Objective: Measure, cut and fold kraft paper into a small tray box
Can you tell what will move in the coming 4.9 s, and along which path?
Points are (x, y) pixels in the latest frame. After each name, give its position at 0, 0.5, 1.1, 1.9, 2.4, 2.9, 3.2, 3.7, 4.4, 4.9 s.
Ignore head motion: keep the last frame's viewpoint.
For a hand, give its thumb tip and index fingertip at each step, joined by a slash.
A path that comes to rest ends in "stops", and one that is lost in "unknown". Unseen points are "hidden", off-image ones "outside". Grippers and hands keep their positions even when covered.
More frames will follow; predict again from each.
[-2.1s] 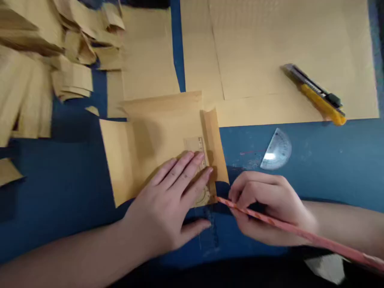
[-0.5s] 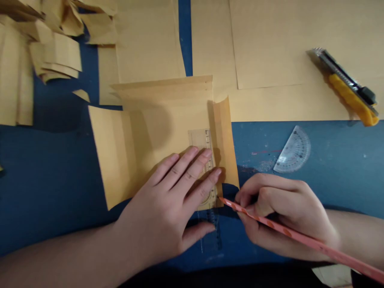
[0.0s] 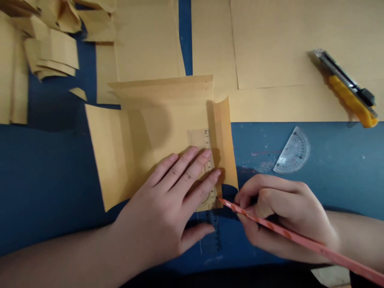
pink pencil: (305, 242) (304, 241) (303, 241) (300, 240) (300, 240) (300, 239) (298, 238) (297, 240) (296, 236) (296, 233)

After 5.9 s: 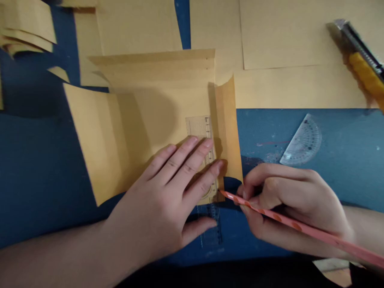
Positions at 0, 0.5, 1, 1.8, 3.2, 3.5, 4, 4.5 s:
pink pencil: (307, 230) (307, 233) (312, 228) (342, 228) (342, 233) (340, 232) (324, 253) (318, 254)
clear plastic ruler: (204, 187) (203, 187) (202, 187) (190, 184) (188, 185) stops
left hand: (219, 211)/(222, 162) (218, 213)/(220, 164) (218, 213)/(220, 162) (197, 212)/(210, 198) (189, 227)/(215, 207) (188, 227)/(216, 208) (193, 229)/(216, 206) (194, 227)/(216, 207)
right hand: (248, 195)/(261, 214) (248, 200)/(259, 219) (250, 207)/(270, 223) (269, 205)/(289, 225) (262, 207)/(278, 225) (258, 207)/(279, 224) (253, 213)/(268, 232) (251, 213)/(263, 234)

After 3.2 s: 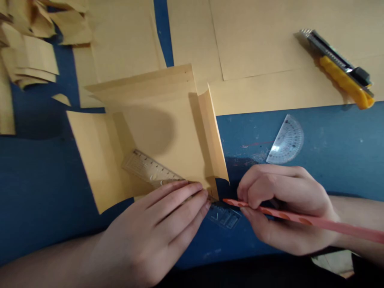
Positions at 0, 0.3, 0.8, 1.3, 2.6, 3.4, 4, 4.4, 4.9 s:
pink pencil: (309, 221) (309, 221) (300, 242) (296, 243) (308, 230) (331, 210) (324, 209) stops
clear plastic ruler: (182, 189) (182, 189) (181, 188) (180, 189) (185, 190) (207, 189) (185, 155) (195, 144) (210, 161)
left hand: (183, 228)/(208, 208) (182, 228)/(208, 208) (186, 229)/(208, 207) (187, 228)/(209, 207) (180, 235)/(206, 216) (206, 240)/(212, 222) (199, 207)/(197, 169) (190, 198)/(197, 165) (186, 201)/(210, 182)
right hand: (245, 204)/(256, 219) (242, 204)/(258, 218) (240, 210)/(252, 227) (239, 211)/(249, 229) (262, 234)/(242, 213) (292, 196)/(242, 178) (297, 194)/(242, 180) (292, 194)/(243, 181) (301, 190)/(260, 199)

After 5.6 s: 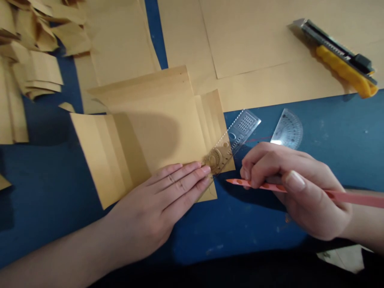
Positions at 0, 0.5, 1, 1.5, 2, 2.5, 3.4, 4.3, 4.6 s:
pink pencil: (312, 193) (304, 215) (302, 224) (298, 222) (297, 220) (295, 220) (293, 217) (293, 197) (299, 199)
clear plastic ruler: (215, 159) (215, 159) (215, 159) (215, 158) (215, 159) (216, 158) (215, 158) (195, 161) (193, 162)
left hand: (174, 198)/(209, 183) (175, 199)/(208, 183) (174, 198)/(207, 184) (176, 199)/(208, 183) (177, 200)/(208, 183) (178, 197)/(208, 183) (180, 202)/(208, 183) (181, 199)/(194, 183) (185, 197)/(194, 184)
right hand: (280, 180)/(256, 194) (241, 195)/(247, 205) (235, 197)/(251, 212) (233, 195)/(247, 213) (232, 195)/(245, 211) (230, 195)/(245, 211) (232, 190)/(244, 206) (247, 184)/(257, 198) (247, 186)/(256, 197)

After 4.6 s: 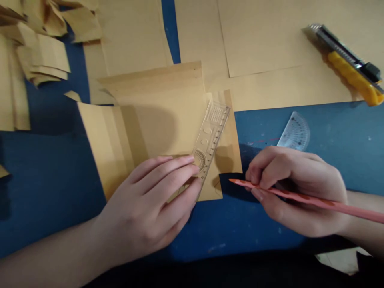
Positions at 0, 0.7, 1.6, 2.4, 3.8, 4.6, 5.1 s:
pink pencil: (312, 201) (348, 273) hidden (194, 237) (184, 239) (177, 236) (175, 236)
clear plastic ruler: (200, 160) (186, 201) (186, 220) (172, 220) stops
left hand: (190, 195)/(200, 182) (188, 222)/(195, 200) (184, 255)/(181, 217) (168, 256)/(168, 218) (168, 258)/(167, 215) stops
right hand: (256, 186)/(266, 198) (269, 195)/(262, 206) (120, 221)/(113, 241) (161, 207)/(143, 228) (153, 207)/(162, 225) (144, 201)/(151, 219) (148, 202)/(146, 222)

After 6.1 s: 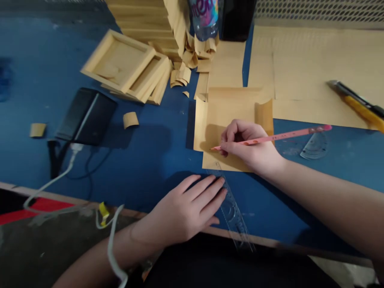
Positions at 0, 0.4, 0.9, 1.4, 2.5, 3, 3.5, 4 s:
pink pencil: (273, 138) (280, 127) (284, 142) (270, 146) (254, 167) stops
clear plastic ruler: (232, 210) (224, 200) (208, 172) (199, 160) (200, 160) (199, 159) (199, 159) hidden
left hand: (219, 216)/(224, 192) (225, 203)/(232, 175) (205, 172)/(212, 150) (205, 167)/(209, 144) (203, 172)/(208, 144) stops
right hand: (220, 146)/(234, 144) (240, 131)/(252, 130) (226, 146)/(238, 148) (226, 149)/(235, 151) (219, 158)/(226, 166) stops

